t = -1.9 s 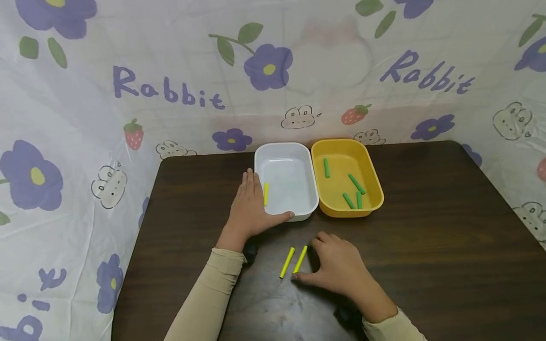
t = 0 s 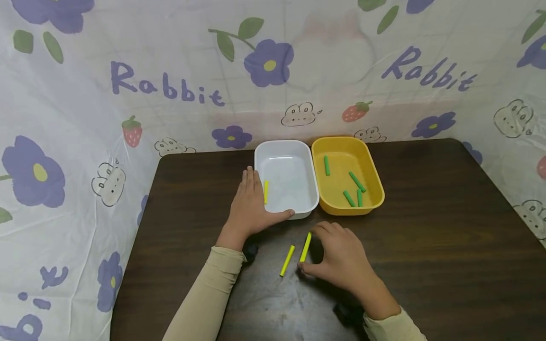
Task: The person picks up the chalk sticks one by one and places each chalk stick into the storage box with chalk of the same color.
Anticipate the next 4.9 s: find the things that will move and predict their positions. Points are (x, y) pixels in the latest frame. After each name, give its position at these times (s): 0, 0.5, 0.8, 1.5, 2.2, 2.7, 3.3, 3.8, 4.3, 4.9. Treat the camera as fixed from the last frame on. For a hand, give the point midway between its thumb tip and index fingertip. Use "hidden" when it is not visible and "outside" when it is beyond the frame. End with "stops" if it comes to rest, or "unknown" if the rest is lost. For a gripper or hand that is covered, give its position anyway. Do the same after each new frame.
yellow chalk stick: (305, 247) (312, 228) (316, 216) (319, 196) (312, 194) (310, 194) (296, 201) stops
right hand: (305, 242) (311, 224) (316, 214) (318, 195) (312, 192) (310, 192) (307, 192) (305, 197) (303, 211) (297, 230)

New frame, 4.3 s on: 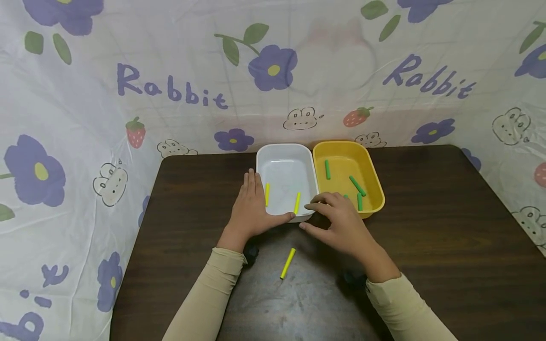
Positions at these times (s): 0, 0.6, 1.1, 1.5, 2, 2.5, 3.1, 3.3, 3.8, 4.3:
yellow chalk stick: (288, 263) (288, 263) (288, 263) (288, 263) (287, 264) (286, 265) (287, 264) (288, 261) (292, 255) (298, 233)
right hand: (305, 214) (298, 232) (294, 245) (291, 252) (290, 256) (288, 257) (287, 256) (289, 255) (295, 249) (300, 227)

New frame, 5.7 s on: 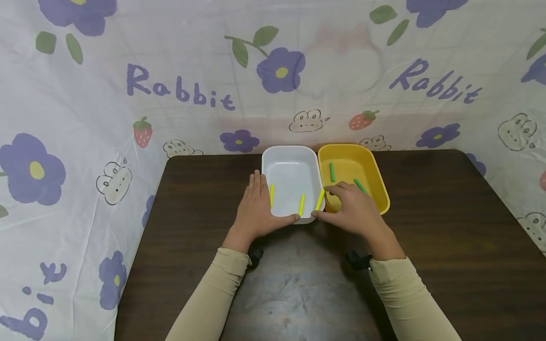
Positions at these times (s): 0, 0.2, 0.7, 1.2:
yellow chalk stick: (320, 199) (319, 199) (305, 204) (305, 204)

